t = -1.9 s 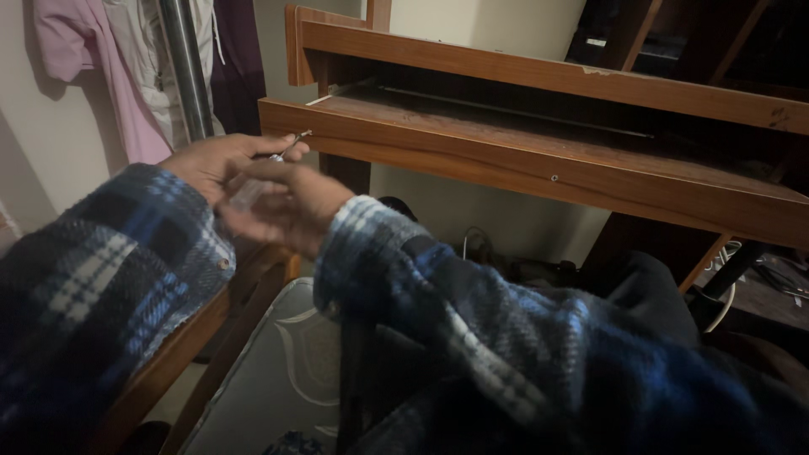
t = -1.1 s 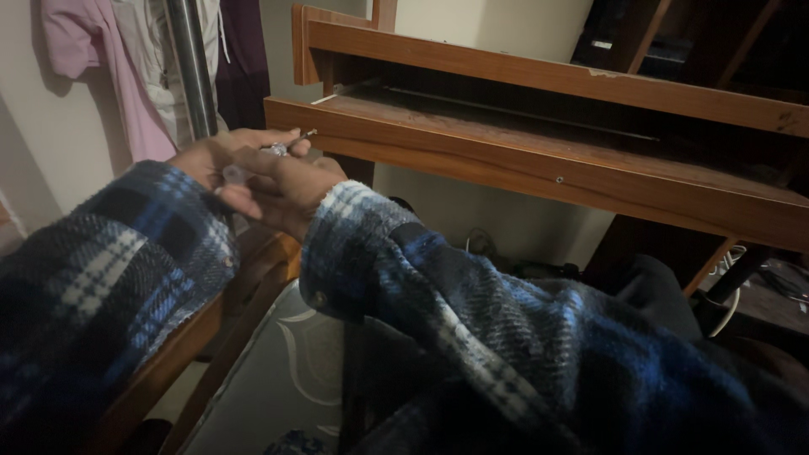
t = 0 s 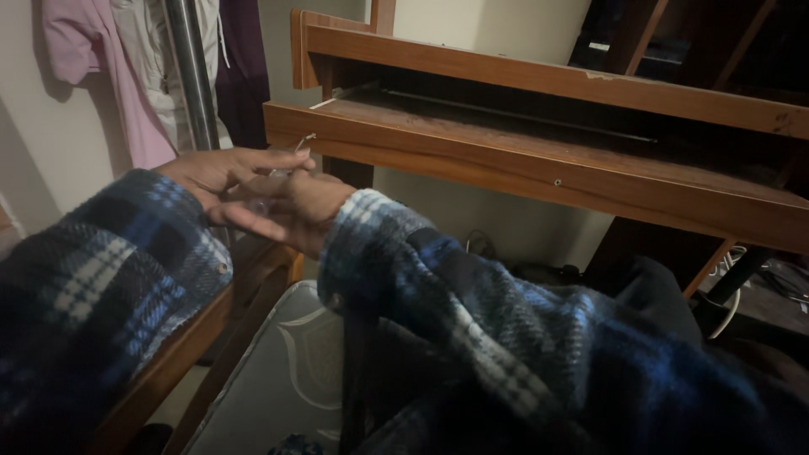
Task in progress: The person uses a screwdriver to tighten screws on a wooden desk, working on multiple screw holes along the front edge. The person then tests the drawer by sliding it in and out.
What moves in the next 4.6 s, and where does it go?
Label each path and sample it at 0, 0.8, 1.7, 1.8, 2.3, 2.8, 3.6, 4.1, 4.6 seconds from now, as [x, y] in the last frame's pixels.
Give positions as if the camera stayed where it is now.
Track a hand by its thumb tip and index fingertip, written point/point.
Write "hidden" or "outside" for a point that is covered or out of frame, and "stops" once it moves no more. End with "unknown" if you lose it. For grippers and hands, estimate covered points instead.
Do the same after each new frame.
small screwdriver with clear handle: [276, 176] [259, 159] [268, 179] [266, 177] [260, 154] [256, 181] [260, 176] [252, 182] [262, 181]
left hand: [289, 163]/[307, 174] [276, 141]/[290, 164] [271, 173]/[251, 130] [276, 167]/[272, 149] [233, 140]/[263, 164] [256, 176]/[255, 191] [237, 169]/[261, 173] [244, 182]/[263, 178] [237, 176]/[257, 189]
right hand: [249, 174]/[232, 186] [271, 169]/[264, 196] [296, 165]/[271, 144] [293, 158]/[273, 140] [289, 151]/[272, 131] [286, 177]/[252, 152] [275, 157]/[255, 148] [291, 180]/[251, 160] [265, 157]/[243, 141]

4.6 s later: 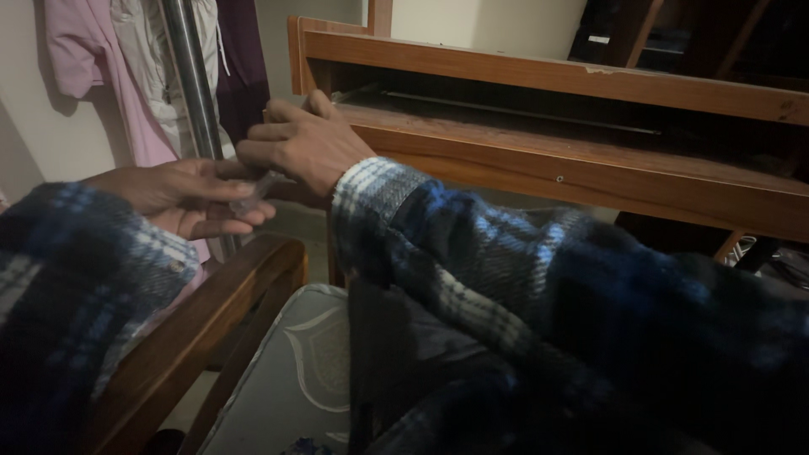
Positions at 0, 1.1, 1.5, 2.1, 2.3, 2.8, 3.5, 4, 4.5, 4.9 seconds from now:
small screwdriver with clear handle: [263, 186] [260, 183] [256, 190] [254, 184] [270, 180] [278, 175] [250, 166] [265, 172] stops
left hand: [238, 182]/[259, 194] [250, 190]/[265, 195] [254, 188]/[276, 191] [249, 196]/[265, 191] [264, 197]/[267, 192] [269, 195]/[270, 187] [227, 157]/[246, 181] [239, 186]/[232, 150] [265, 186]/[266, 168] [256, 189]/[249, 154]
right hand: [265, 162]/[243, 147] [292, 199]/[241, 164] [277, 174]/[247, 154] [290, 185]/[251, 167] [282, 188]/[269, 144] [257, 165]/[263, 179] [255, 147]/[247, 157] [236, 149]/[251, 178] [253, 155]/[254, 172] [254, 157]/[258, 168]

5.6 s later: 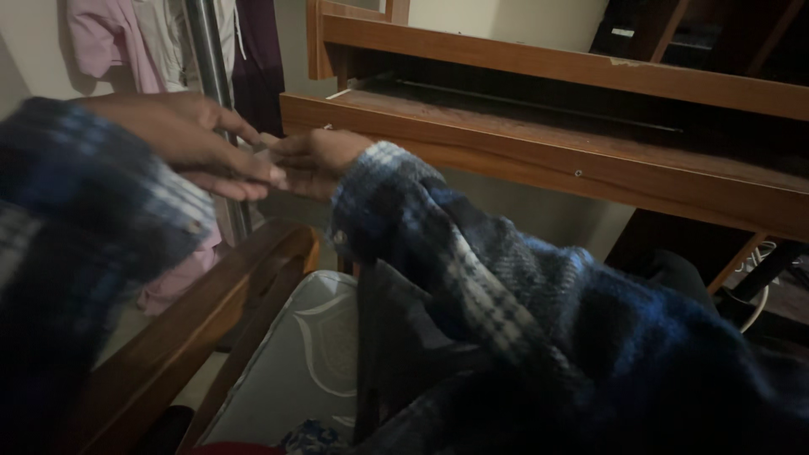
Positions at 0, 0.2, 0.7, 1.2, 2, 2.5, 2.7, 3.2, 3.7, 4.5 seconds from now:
left hand: [261, 171]/[246, 152] [260, 182]/[240, 131] [258, 176]/[246, 199] [272, 201]/[239, 196] [250, 178]/[232, 192] [245, 151]/[230, 187] [247, 163]/[243, 197] [258, 179]/[249, 184] [264, 180]/[245, 209] [255, 163]/[244, 172]
right hand: [274, 137]/[262, 142] [275, 130]/[277, 149] [285, 147]/[276, 153] [256, 136]/[257, 157] [256, 126]/[261, 156] [274, 149]/[261, 154] [268, 147]/[252, 152] [243, 135]/[245, 162] [269, 152]/[256, 156] [250, 126]/[268, 153]

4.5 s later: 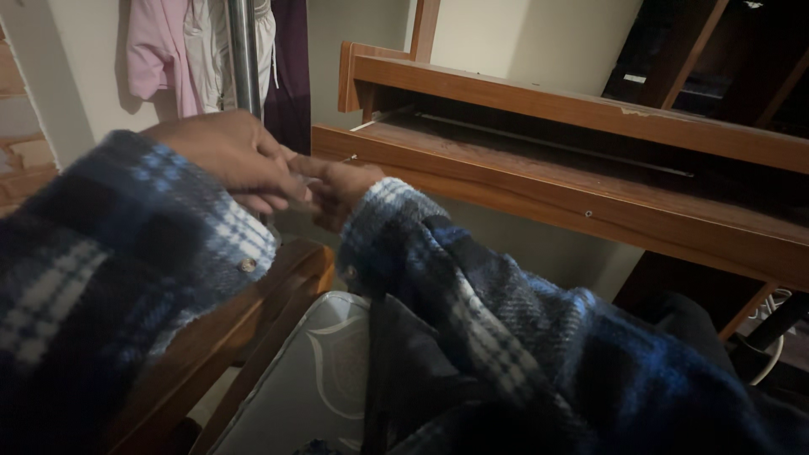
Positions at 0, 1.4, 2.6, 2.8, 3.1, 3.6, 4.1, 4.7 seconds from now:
small screwdriver with clear handle: [310, 181] [318, 185] [315, 170] [314, 182] [325, 173] [322, 174] [319, 173] [301, 172]
left hand: [294, 190]/[282, 197] [317, 196]/[297, 205] [317, 184]/[295, 194] [313, 173]/[329, 202] [321, 173]/[316, 192] [326, 176]/[321, 174] [313, 166]/[321, 167] [278, 165]/[300, 184]
right hand: [292, 157]/[304, 180] [309, 162]/[300, 178] [347, 203]/[329, 245] [358, 217]/[340, 256] [353, 223]/[343, 258] [345, 233]/[338, 258] [340, 240]/[335, 262] [337, 245]/[335, 267]

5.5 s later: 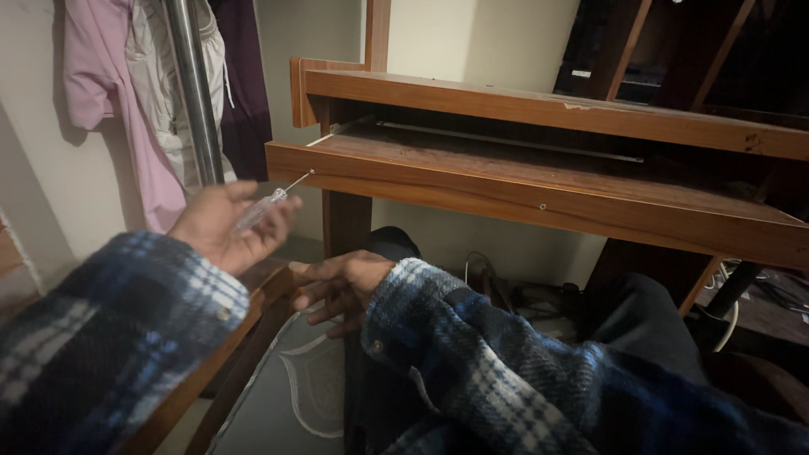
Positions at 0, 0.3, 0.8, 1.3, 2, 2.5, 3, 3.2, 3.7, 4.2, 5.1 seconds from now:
small screwdriver with clear handle: [269, 202] [274, 191] [275, 194] [275, 192] [279, 186] [278, 205] [282, 212] [278, 216] [285, 217] [283, 184] [284, 208]
left hand: [260, 184]/[274, 194] [273, 195]/[282, 194] [246, 184]/[281, 200] [278, 190]/[285, 214] [281, 190]/[282, 185] [257, 195]/[276, 212] [287, 200]/[290, 207] [302, 199]/[301, 215] [296, 197]/[293, 211] [274, 167]/[288, 204] [260, 206]/[284, 230]
right hand: [295, 267]/[297, 287] [297, 271]/[299, 288] [295, 277]/[301, 295] [295, 281]/[301, 300] [298, 287]/[296, 297] [292, 292]/[296, 304] [291, 280]/[290, 297] [280, 247]/[273, 268] [266, 233]/[263, 245] [267, 182]/[258, 196] [282, 195]/[276, 216]

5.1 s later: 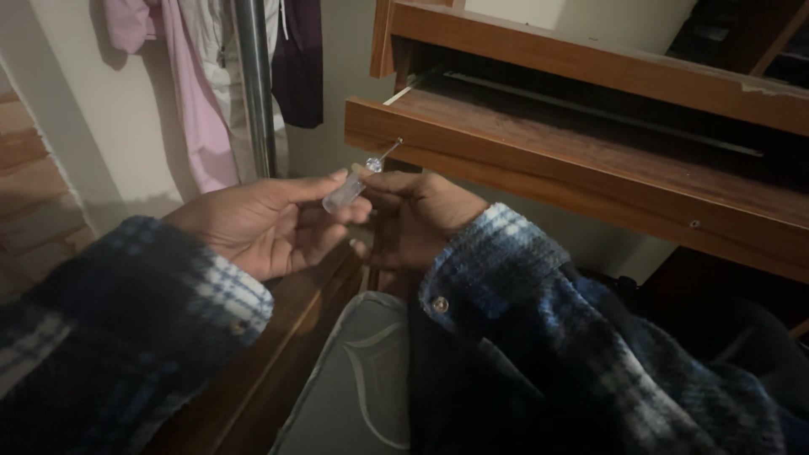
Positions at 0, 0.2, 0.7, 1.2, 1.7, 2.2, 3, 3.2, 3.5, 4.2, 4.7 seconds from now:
small screwdriver with clear handle: [362, 177] [368, 174] [360, 180] [359, 175] [358, 174] [378, 179] [379, 174] [381, 175] [373, 173] [379, 170] [378, 168]
left hand: [335, 173]/[357, 204] [345, 176]/[352, 196] [340, 177]/[358, 209] [354, 193]/[349, 210] [332, 181]/[362, 208] [365, 193]/[370, 206] [366, 182]/[378, 191] [374, 190]/[378, 204] [370, 182]/[367, 201] [369, 171]/[378, 193] [374, 181]/[366, 206]
right hand: [363, 162]/[347, 184] [361, 152]/[358, 188] [366, 160]/[355, 186] [347, 152]/[348, 194] [360, 154]/[346, 183] [359, 155]/[359, 187] [385, 145]/[359, 179] [364, 163]/[365, 198] [361, 169]/[367, 188] [381, 157]/[365, 177] [358, 154]/[367, 183]

